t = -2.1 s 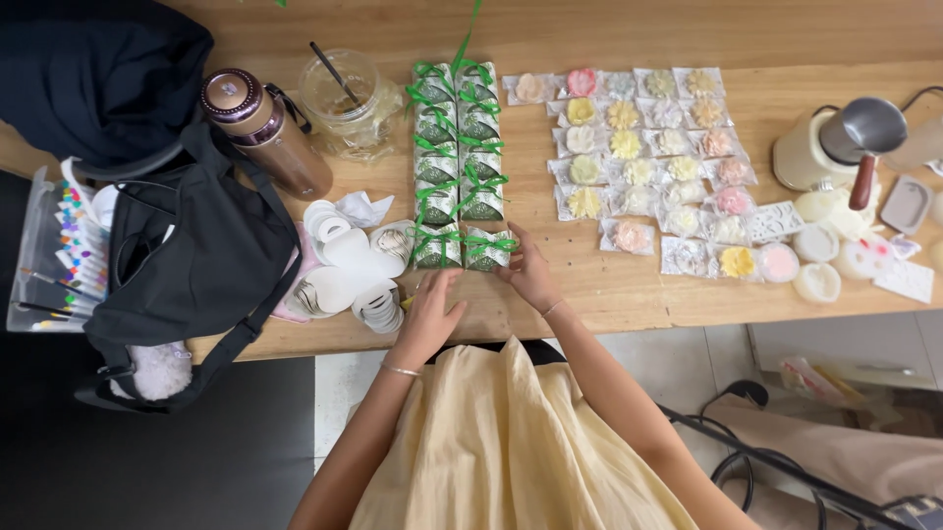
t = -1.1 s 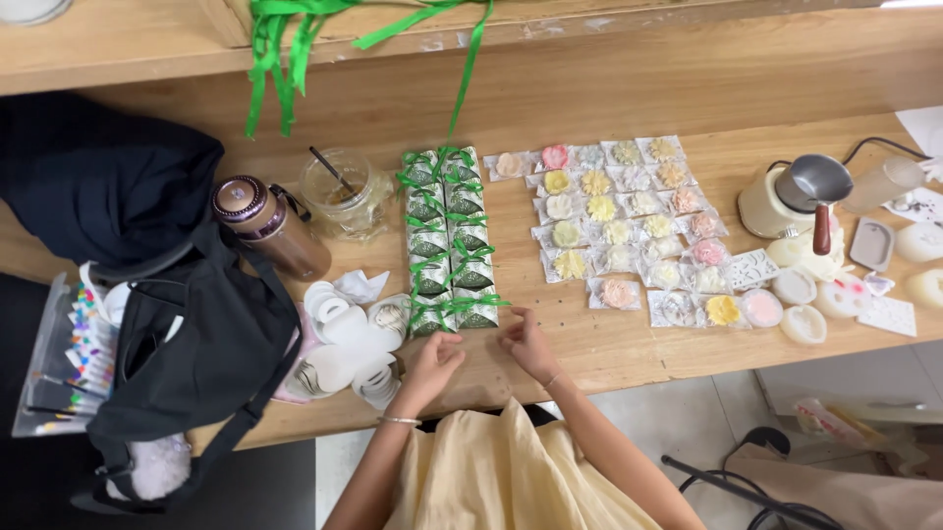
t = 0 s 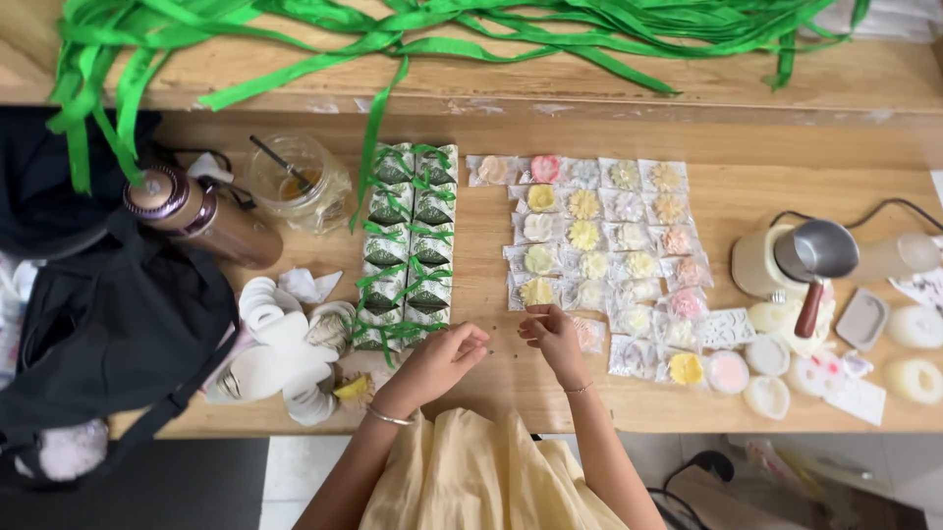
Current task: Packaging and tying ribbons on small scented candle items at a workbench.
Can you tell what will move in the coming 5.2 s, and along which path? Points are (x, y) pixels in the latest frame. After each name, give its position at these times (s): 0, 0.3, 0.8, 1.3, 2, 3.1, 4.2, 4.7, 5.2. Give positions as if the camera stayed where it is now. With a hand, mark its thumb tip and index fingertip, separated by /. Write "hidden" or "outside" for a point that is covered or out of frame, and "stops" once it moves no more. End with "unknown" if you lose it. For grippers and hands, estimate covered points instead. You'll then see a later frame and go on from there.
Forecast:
white and green leaf-print folding paper gift box: (280, 358) (280, 358) (280, 358) (266, 370) (220, 326) (499, 341) (499, 341) (499, 341) (498, 354)
peach flower candle in clear wrapper: (492, 171) (492, 171) (492, 171) (492, 171) (492, 171) (492, 171) (494, 173) (501, 324) (501, 344)
left hand: (485, 350)/(482, 339) (502, 351)/(494, 339) (477, 369)/(468, 357) (305, 343)/(289, 347) (199, 353)/(201, 368) (485, 395)/(475, 387) (468, 404)/(462, 406) (472, 349)/(458, 324) (481, 353)/(470, 319)
right hand: (532, 321)/(529, 312) (539, 309)/(534, 304) (548, 297)/(536, 291) (530, 304)/(522, 300) (493, 342)/(488, 335) (538, 243)/(541, 233) (491, 178)/(503, 160) (506, 332)/(517, 315) (493, 359)/(500, 332)

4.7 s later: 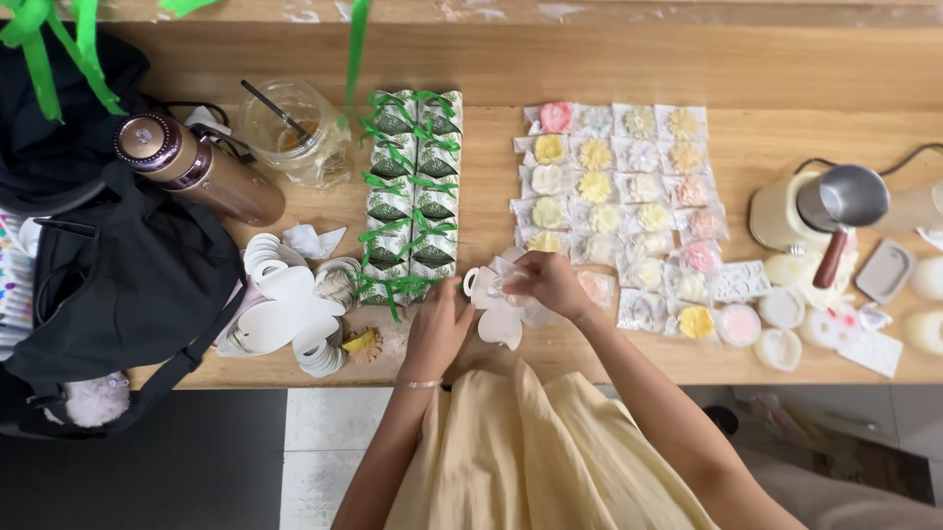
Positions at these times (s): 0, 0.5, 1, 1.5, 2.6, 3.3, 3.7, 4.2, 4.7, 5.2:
white and green leaf-print folding paper gift box: (500, 305) (499, 311) (514, 314) (508, 310) (505, 304) (512, 309) stops
peach flower candle in clear wrapper: (501, 280) (502, 300) (510, 314) hidden hidden hidden hidden hidden hidden hidden
left hand: (471, 304)/(457, 280) (481, 309)/(470, 275) (488, 316)/(480, 283) (508, 326)/(503, 308) (481, 291)/(476, 273) (509, 305)/(508, 300) (515, 312)/(510, 300) stops
right hand: (506, 287)/(518, 270) (495, 315)/(502, 288) (547, 321)/(566, 309) (517, 318)/(526, 314) (525, 309)/(523, 300) (525, 315)/(520, 302) (525, 320)/(521, 296) (533, 323)/(538, 309) (535, 330)/(536, 302) (528, 329)/(527, 304)

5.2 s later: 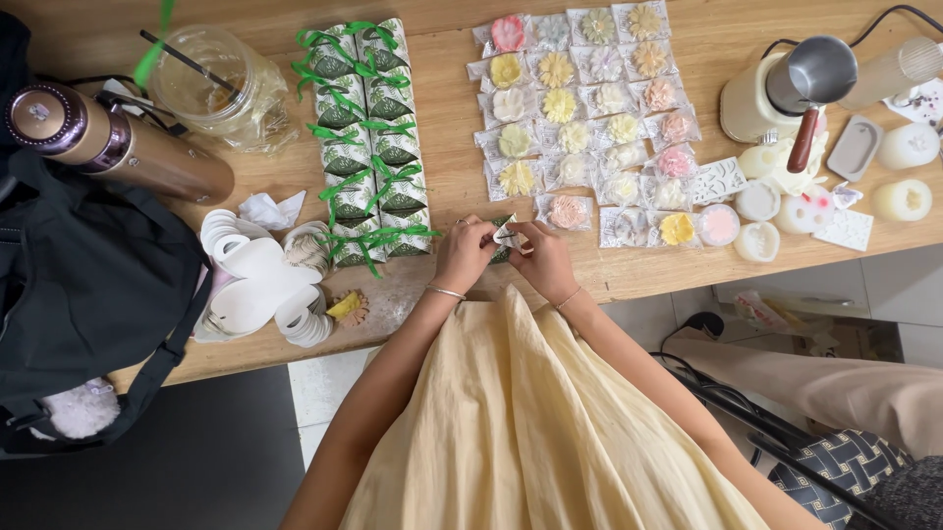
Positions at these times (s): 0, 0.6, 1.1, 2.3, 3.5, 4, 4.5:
white and green leaf-print folding paper gift box: (501, 240) (491, 246) (477, 253) (318, 300) stops
green ribbon strip: hidden hidden hidden outside outside (561, 167) (482, 281)
left hand: (495, 243)/(494, 234) (485, 244)/(483, 227) (448, 284)/(439, 261) outside outside (585, 236)/(548, 196) (493, 313)/(501, 310)
right hand: (514, 252)/(509, 226) (496, 248)/(493, 239) (485, 252)/(484, 244) outside outside (670, 189)/(607, 152) (521, 271)/(519, 246)

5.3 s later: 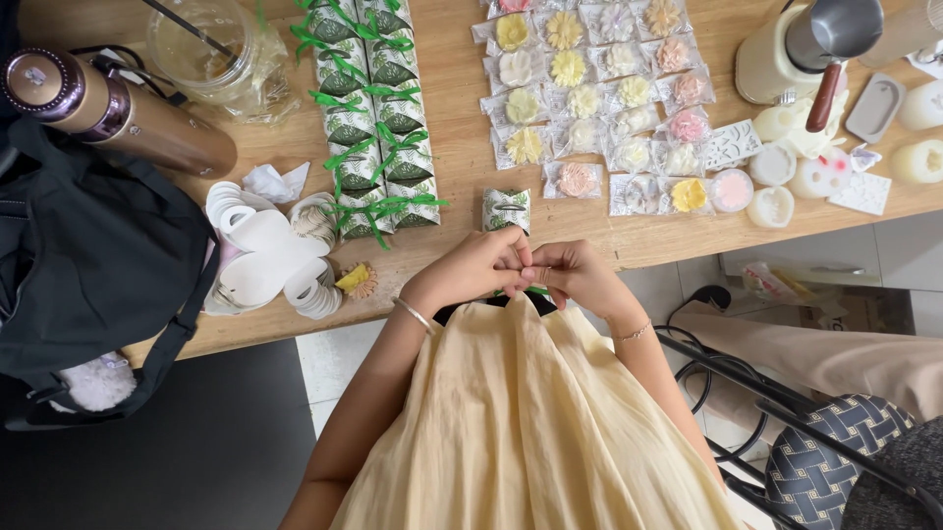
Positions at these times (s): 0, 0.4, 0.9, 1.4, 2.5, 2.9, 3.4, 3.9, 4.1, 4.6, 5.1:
white and green leaf-print folding paper gift box: (505, 211) (513, 218) (523, 224) (523, 236) (523, 236) (523, 236) (523, 236) (523, 236) (523, 236) (523, 236) (521, 228)
green ribbon strip: (523, 283) (541, 241) (528, 236) (533, 230) (528, 212) (539, 201) (523, 211) (529, 212) (528, 222) (522, 208) (518, 224)
left hand: (527, 277)/(521, 264) (506, 215)/(509, 198) (514, 228)/(519, 218) (491, 214)/(485, 217) (516, 192)/(505, 173) (533, 209)/(532, 204) (522, 218)/(517, 205) (522, 208)/(519, 202) (517, 208)/(520, 204) (484, 199)/(480, 193) (441, 223)/(446, 215)
right hand: (525, 272)/(521, 277) (549, 232)/(540, 230) (531, 224)/(525, 227) (548, 232)/(543, 231) (559, 190)/(552, 192) (539, 208)/(535, 206) (533, 220)/(528, 203) (535, 218)/(541, 210) (534, 232)/(529, 216) (570, 213)/(576, 217) (598, 213)/(600, 217)

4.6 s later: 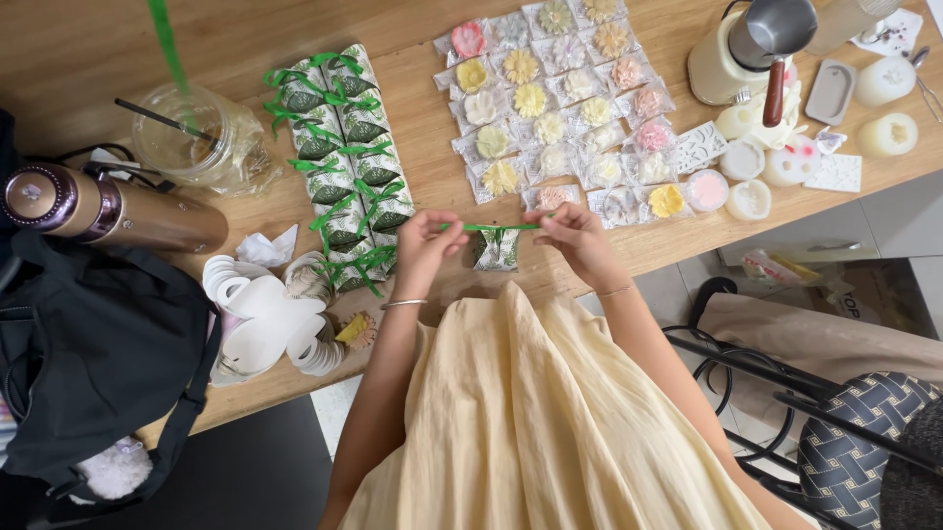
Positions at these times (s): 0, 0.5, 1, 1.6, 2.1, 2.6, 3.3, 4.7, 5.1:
green ribbon strip: (494, 228) (495, 243) (496, 243) (496, 250) (491, 249) (489, 243) (484, 238) (479, 238) (477, 234)
left hand: (458, 225)/(454, 220) (421, 255)/(424, 246) (480, 244)/(470, 220) (478, 252)/(485, 251) (473, 253)/(469, 263) (475, 235)/(484, 230) (482, 239)/(481, 234) (480, 237)/(478, 233) (478, 235)/(471, 231)
right hand: (541, 225)/(547, 228) (572, 220)/(575, 223) (540, 232)/(548, 208) (511, 251)/(514, 248) (513, 239)/(517, 251) (503, 231)/(496, 231) (497, 226)/(487, 228) (491, 239)/(489, 234) (484, 243)/(488, 222)

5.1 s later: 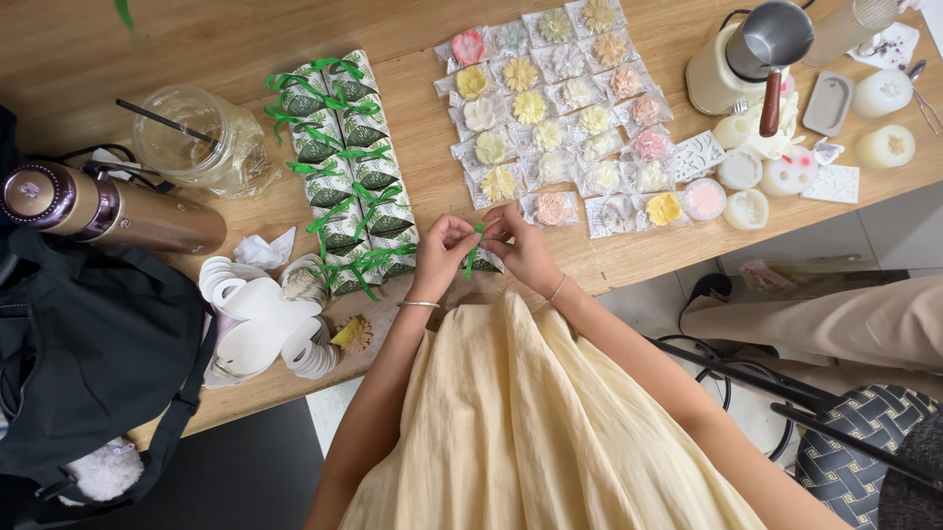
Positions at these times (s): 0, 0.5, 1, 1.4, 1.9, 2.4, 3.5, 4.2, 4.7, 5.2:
green ribbon strip: (477, 236) (479, 239) (490, 245) (484, 252) (486, 253) (489, 253) (488, 251) stops
left hand: (478, 236)/(472, 233) (476, 238)/(471, 229) (477, 244)/(475, 243) (478, 250)/(482, 253) (480, 249)/(484, 253) (489, 255)/(490, 251) (470, 257)/(461, 252) (481, 255)/(479, 247) (477, 255)/(469, 250) (471, 263)/(465, 261)
right hand: (484, 245)/(488, 224) (487, 238)/(482, 233) (509, 223)/(512, 225) (491, 261)/(494, 256) (497, 255)/(500, 253) (500, 255)/(501, 254) (507, 247)/(519, 244) (496, 246)/(496, 240) (492, 246)/(502, 239) (500, 244)/(504, 244)

